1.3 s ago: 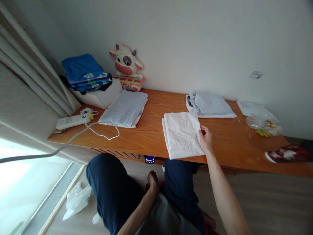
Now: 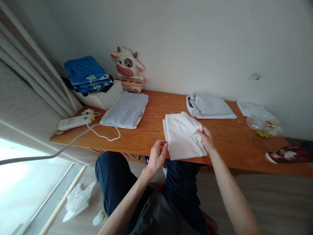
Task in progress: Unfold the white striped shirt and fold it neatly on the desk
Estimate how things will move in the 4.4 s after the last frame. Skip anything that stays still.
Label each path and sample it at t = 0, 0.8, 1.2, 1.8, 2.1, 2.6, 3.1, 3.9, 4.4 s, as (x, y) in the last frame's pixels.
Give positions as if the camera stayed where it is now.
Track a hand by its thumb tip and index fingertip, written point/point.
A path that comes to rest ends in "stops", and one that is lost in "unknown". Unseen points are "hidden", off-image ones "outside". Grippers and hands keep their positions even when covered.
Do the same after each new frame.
white striped button-up shirt: (184, 136) (186, 153) (184, 157) (187, 159) (186, 161) (177, 150) (183, 149) (183, 150) (187, 150)
left hand: (168, 146)/(168, 146) (187, 181)/(188, 169) (162, 171)/(161, 171) (179, 178)/(177, 168) (149, 141)/(143, 136) (117, 128)/(110, 124) unknown
right hand: (199, 132)/(197, 132) (194, 180)/(194, 172) (226, 178)/(223, 163) (205, 143)/(210, 130) (169, 141)/(165, 138) (205, 150)/(204, 153) (211, 150)/(213, 141) (202, 151)/(205, 138) (205, 154)/(206, 147)

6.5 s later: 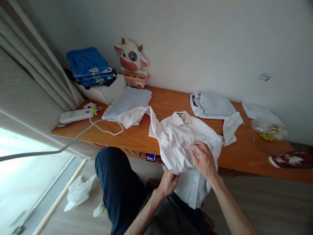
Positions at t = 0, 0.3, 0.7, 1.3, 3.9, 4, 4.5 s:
white striped button-up shirt: (188, 150) (191, 152) (194, 152) (196, 150) (195, 154) (194, 152) (191, 150)
right hand: (192, 151)/(190, 145) (188, 150)/(191, 137) (191, 144)/(194, 134) (191, 190)/(186, 178) (205, 191)/(201, 199) (210, 161)/(203, 165) (202, 131)/(205, 123)

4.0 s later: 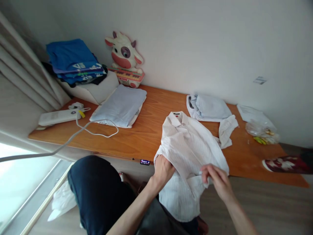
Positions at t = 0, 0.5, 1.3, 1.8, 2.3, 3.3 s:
white striped button-up shirt: (188, 159) (186, 156) (185, 157) (186, 160) (185, 158) (182, 159)
left hand: (174, 161)/(175, 157) (166, 152)/(168, 143) (173, 148)/(172, 137) (171, 161)/(168, 151) (148, 148)/(150, 143) (148, 146)/(154, 145)
right hand: (205, 170)/(198, 172) (198, 134)/(200, 126) (160, 121)/(160, 112) (160, 125)/(161, 116) (174, 152)/(178, 153) (193, 151)/(194, 153)

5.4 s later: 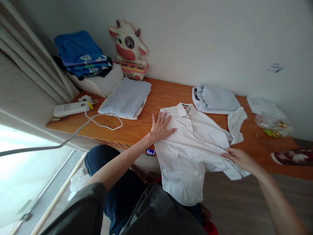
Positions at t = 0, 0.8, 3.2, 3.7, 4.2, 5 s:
white striped button-up shirt: (191, 149) (187, 146) (187, 143) (190, 141) (189, 143) (193, 143)

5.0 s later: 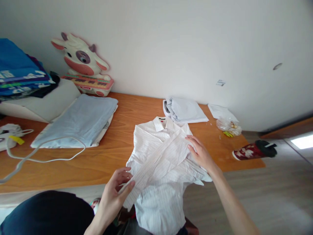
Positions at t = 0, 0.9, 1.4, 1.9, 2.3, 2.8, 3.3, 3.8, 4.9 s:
white striped button-up shirt: (164, 164) (168, 165) (165, 162) (164, 165) (166, 166) (168, 170) (168, 169) (169, 168) (166, 167)
left hand: (135, 178)/(130, 170) (229, 229)/(225, 213) (193, 181)/(192, 177) (164, 182)/(175, 181) (177, 185)/(179, 180) (128, 196)/(127, 192) (130, 206)/(132, 206) (139, 211)/(140, 213) (134, 219)/(137, 225)
right hand: (189, 147)/(185, 140) (194, 146)/(189, 138) (186, 145)/(187, 134) (195, 159)/(184, 156) (203, 178)/(202, 168) outside outside (148, 191)/(137, 186) (131, 139)/(133, 136)

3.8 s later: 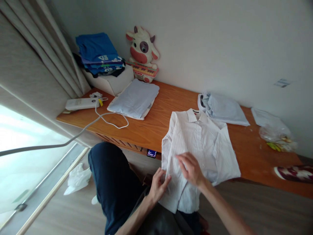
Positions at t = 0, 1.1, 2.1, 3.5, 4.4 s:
white striped button-up shirt: (197, 155) (194, 154) (192, 151) (187, 150) (183, 150)
left hand: (170, 176)/(168, 180) (164, 181)/(165, 187) (159, 177)/(159, 181) (151, 166)/(146, 160) (225, 127)/(226, 124)
right hand: (180, 164)/(173, 157) (168, 122)/(169, 120) (160, 116)/(162, 106) (224, 175)/(235, 168) (220, 189)/(217, 188)

